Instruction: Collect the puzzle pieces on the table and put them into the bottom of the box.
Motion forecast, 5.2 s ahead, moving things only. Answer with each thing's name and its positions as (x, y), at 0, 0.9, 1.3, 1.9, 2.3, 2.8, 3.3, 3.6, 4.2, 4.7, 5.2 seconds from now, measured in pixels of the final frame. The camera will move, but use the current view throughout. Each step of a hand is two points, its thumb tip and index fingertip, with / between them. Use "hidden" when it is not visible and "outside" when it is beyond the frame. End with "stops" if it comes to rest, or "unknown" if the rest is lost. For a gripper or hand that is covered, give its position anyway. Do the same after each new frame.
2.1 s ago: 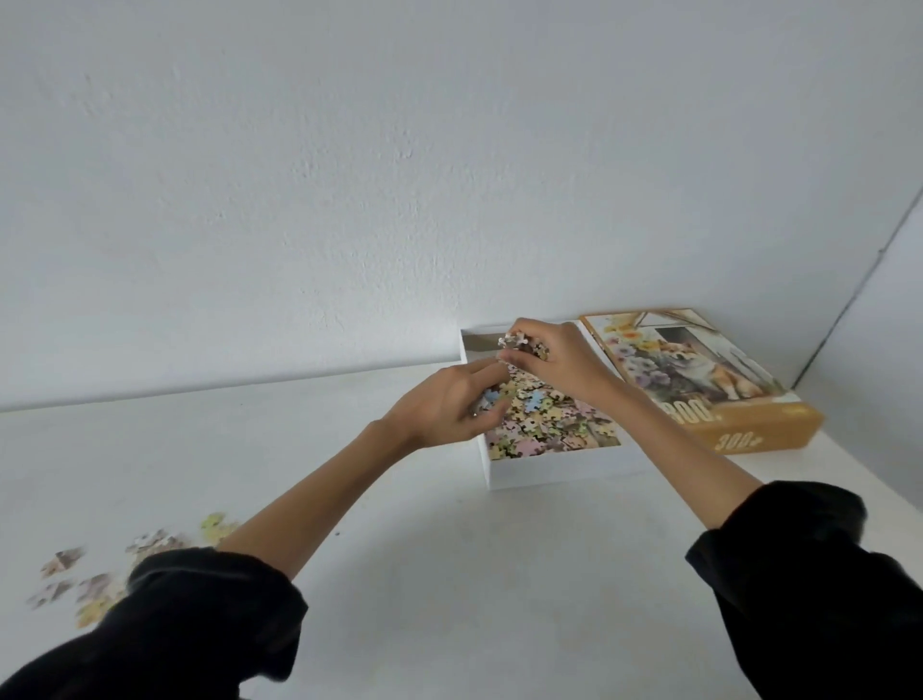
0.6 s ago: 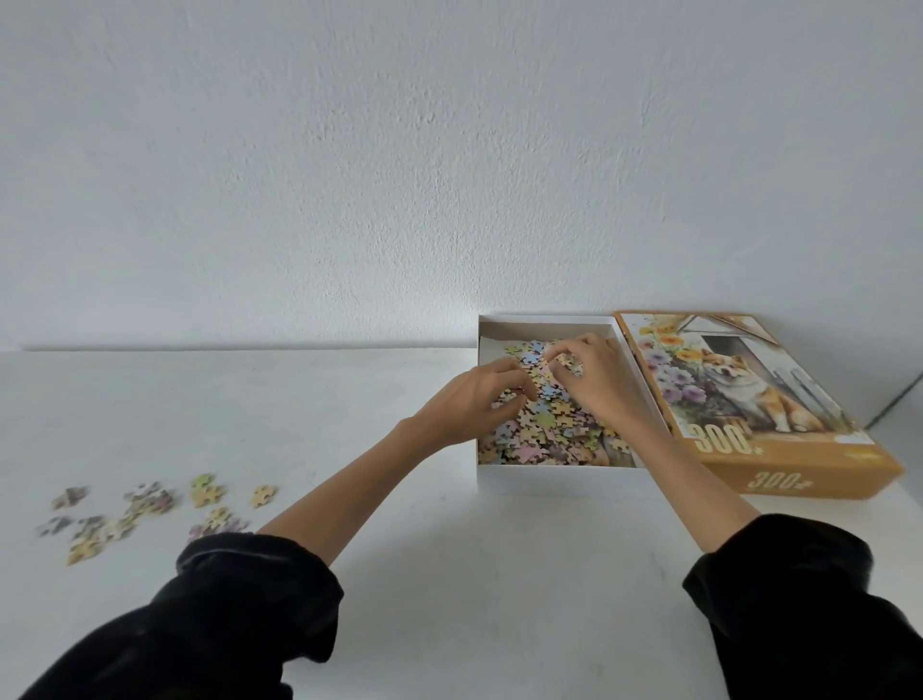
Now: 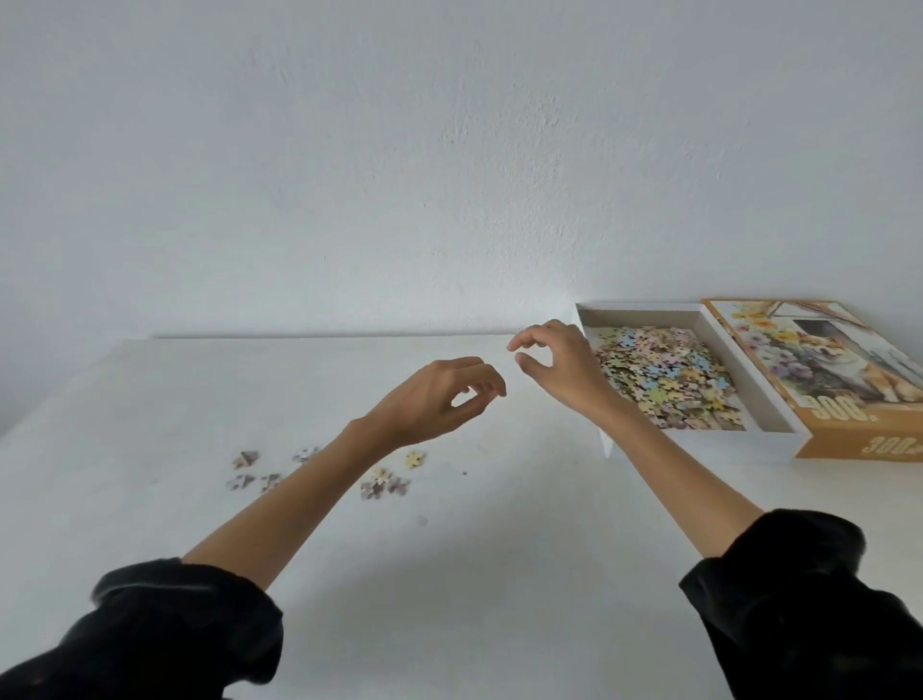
brown puzzle piece: (245, 459) (245, 459) (240, 459) (229, 440) (190, 463) hidden hidden hidden hidden hidden hidden
purple puzzle piece: (398, 486) (398, 486) (398, 486) (398, 486) (398, 486) (404, 473) (396, 460) hidden hidden hidden hidden
grey-white puzzle piece: (270, 481) (270, 481) (270, 481) (270, 481) (270, 481) (270, 481) (270, 481) (270, 481) (271, 480) (240, 476) hidden
purple and pink puzzle piece: (372, 489) (372, 489) (372, 489) (372, 489) (372, 489) (372, 489) (372, 489) (372, 489) (378, 475) (411, 462) hidden
left hand: (491, 388)/(500, 391) (243, 476)/(259, 455) (232, 469)/(246, 450) (229, 452)/(226, 437) (190, 452)/(203, 462) (237, 485)/(241, 469) (240, 484)/(234, 475) (240, 485)/(227, 476) (250, 480)/(276, 466) (250, 472)/(235, 482) (221, 485)/(239, 505)
right hand: (516, 359)/(507, 353) (407, 473)/(390, 448) (416, 466)/(401, 451) (414, 472)/(412, 459) (429, 443)/(414, 443) (395, 487)/(397, 464) (400, 450)/(387, 454) (356, 492)/(354, 472) (362, 481)/(369, 483) (403, 437)/(385, 459) (367, 470)/(370, 460)

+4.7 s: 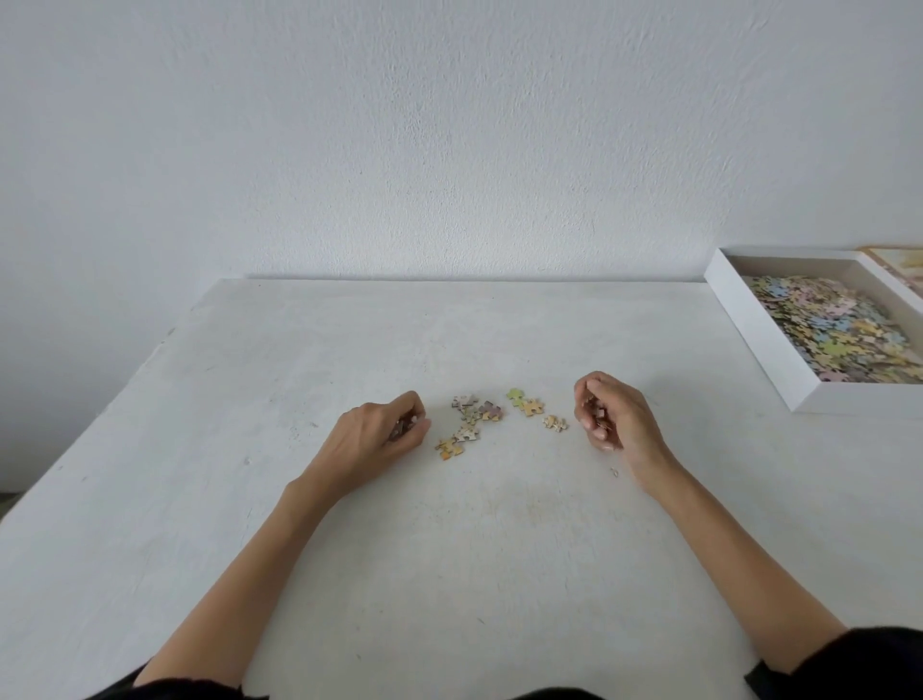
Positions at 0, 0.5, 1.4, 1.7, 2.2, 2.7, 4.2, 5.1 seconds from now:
pale yellow puzzle piece: (555, 423) (556, 417) (552, 402) hidden hidden hidden hidden hidden
golden yellow puzzle piece: (450, 449) (450, 449) (452, 437) (450, 435) (429, 407) hidden hidden hidden
yellow-orange puzzle piece: (531, 407) (531, 407) (531, 407) (531, 407) (528, 407) (556, 392) hidden hidden
green puzzle piece: (516, 395) (516, 395) (516, 395) (516, 395) (516, 395) (516, 395) (525, 413) (542, 410)
left hand: (426, 418)/(412, 427) (410, 430)/(428, 452) (468, 440)/(459, 420) (462, 444)/(443, 430) (428, 409)/(447, 409) (447, 399)/(431, 437) (442, 400)/(444, 411) (476, 425)/(467, 413)
right hand: (588, 384)/(579, 407) (548, 418)/(545, 408) (550, 390)/(536, 410) (559, 375)/(585, 404) (532, 396)/(523, 392) (545, 397)/(562, 402) (505, 426)/(529, 409) (496, 412)/(497, 394)

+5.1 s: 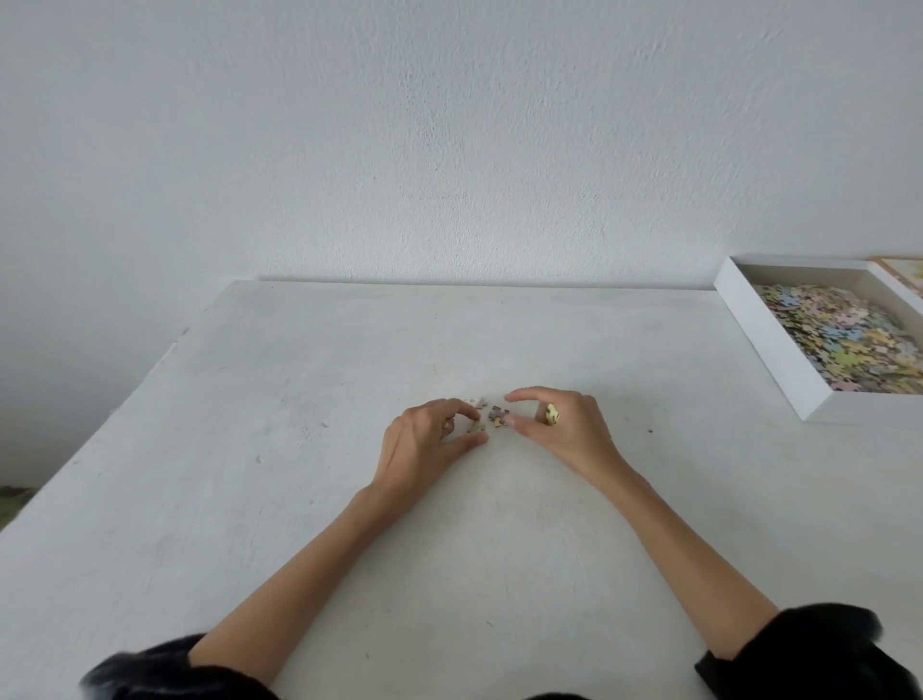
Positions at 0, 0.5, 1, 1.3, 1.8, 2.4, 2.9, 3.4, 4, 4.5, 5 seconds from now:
green puzzle piece: (551, 414) (543, 420) (570, 398) (560, 406) (561, 417) (581, 413) (547, 423) (582, 414) (887, 324) hidden hidden
cream puzzle piece: (477, 427) (451, 415) hidden hidden hidden hidden hidden hidden hidden hidden hidden
mauve and brown puzzle piece: (499, 416) (502, 421) (559, 394) hidden hidden hidden hidden hidden hidden hidden hidden
white patterned puzzle piece: (476, 403) (476, 403) (476, 403) (476, 412) (453, 408) (450, 404) (455, 409) (487, 409) (762, 313) (884, 312) hidden
left hand: (484, 428)/(476, 416) (464, 410)/(454, 416) (472, 408)/(471, 391) (479, 410)/(471, 407) (473, 408)/(462, 413) (479, 399)/(464, 421) (456, 420)/(465, 419) (513, 428)/(498, 421) (765, 337)/(761, 331) (882, 331)/(882, 315) (846, 344)/(803, 324)
right hand: (505, 416)/(505, 398) (497, 426)/(505, 416) (539, 402)/(546, 404) (517, 410)/(513, 392) (515, 431)/(514, 404) (575, 399)/(565, 392) (498, 425)/(498, 405) (530, 424)/(544, 423) (809, 326)/(821, 325) (878, 319)/(877, 314) (906, 314)/(893, 301)

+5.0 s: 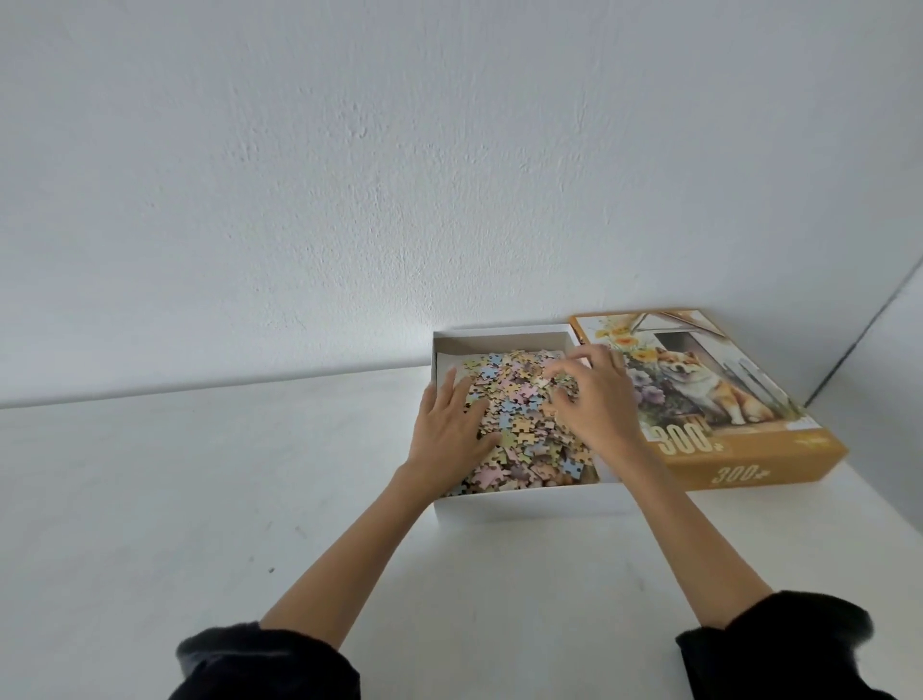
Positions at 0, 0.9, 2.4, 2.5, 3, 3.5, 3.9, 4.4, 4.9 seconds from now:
white puzzle box bottom: (525, 423) (443, 445) outside stops
left hand: (504, 424)/(485, 401) (388, 418)/(381, 396) (148, 625)/(172, 524) (134, 558)/(151, 484) (132, 692)/(177, 577) (150, 635)/(159, 542) (162, 582)/(201, 524) (161, 605)/(190, 532) (124, 641)/(164, 572)
right hand: (557, 385)/(549, 372) (481, 417)/(474, 399) (180, 577)/(178, 533) (194, 544)/(192, 510) (128, 670)/(148, 576) (211, 620)/(189, 532) (193, 634)/(190, 590) (142, 694)/(114, 685) (182, 628)/(162, 578)

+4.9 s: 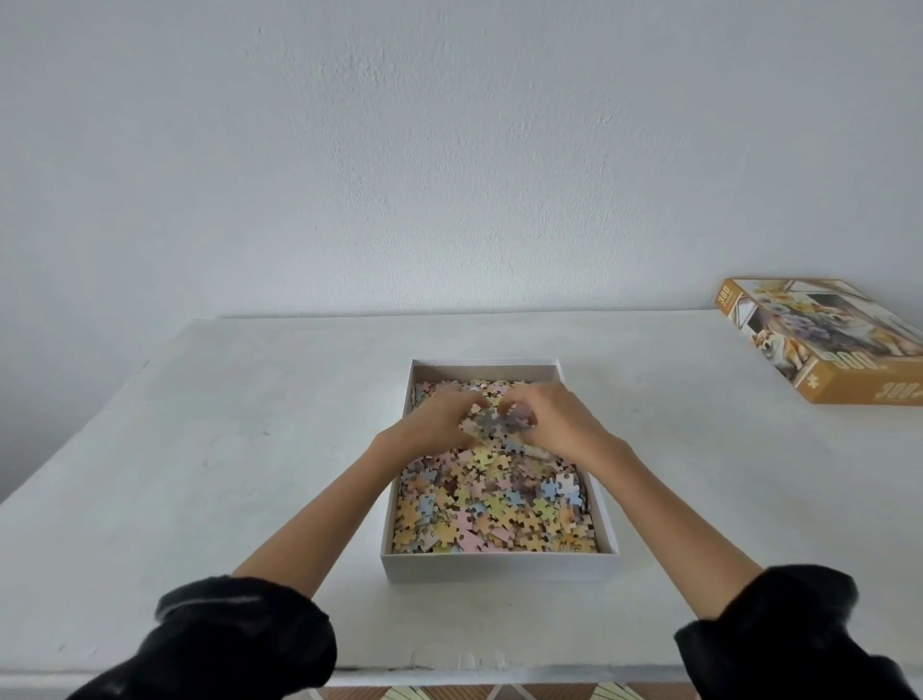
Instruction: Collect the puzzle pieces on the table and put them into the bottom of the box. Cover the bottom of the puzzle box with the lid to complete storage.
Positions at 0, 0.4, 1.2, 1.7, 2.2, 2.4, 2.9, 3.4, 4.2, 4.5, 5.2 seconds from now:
orange puzzle box lid with dog picture: (831, 335) (831, 335) (831, 335) (831, 335) (831, 335) (831, 335) (838, 341) (821, 338) (599, 344) (519, 397) (499, 443)
left hand: (479, 438)/(489, 405) (482, 423)/(466, 388) (469, 428)/(479, 396) (525, 388)/(532, 368) (714, 328)/(719, 315) (782, 321)/(783, 310) (823, 326)/(793, 308) (783, 320)/(770, 303) (538, 315)/(529, 292) (457, 366)/(454, 341) (430, 414)/(431, 388)
right hand: (520, 432)/(497, 403) (508, 419)/(506, 383) (500, 419)/(494, 386) (579, 378)/(575, 349) (794, 335)/(787, 309) (874, 322)/(864, 295) (879, 330)/(876, 318) (867, 324)/(860, 311) (643, 331)/(640, 306) (563, 385)/(564, 353) (538, 435)/(539, 397)

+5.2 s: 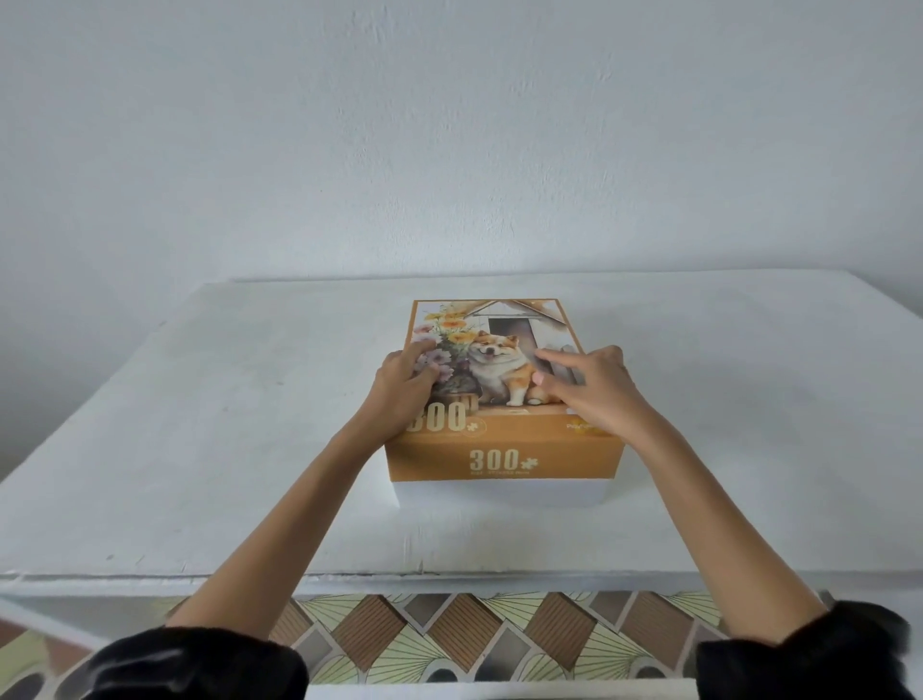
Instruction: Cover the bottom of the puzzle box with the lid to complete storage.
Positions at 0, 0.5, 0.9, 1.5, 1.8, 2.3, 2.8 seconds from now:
orange puzzle box lid with dog picture: (499, 384) (496, 400) (494, 403) (500, 365) (508, 325) (506, 296) (506, 292)
left hand: (435, 356)/(435, 335) (446, 383)/(438, 351) (454, 390)/(447, 357) (474, 354)/(460, 326) (486, 319)/(470, 295) (487, 290)/(473, 268) (487, 293)/(462, 270)
right hand: (535, 372)/(537, 341) (534, 394)/(534, 361) (531, 398)/(530, 362) (534, 355)/(532, 328) (537, 317)/(532, 297) (531, 287)/(527, 268) (534, 283)/(542, 260)

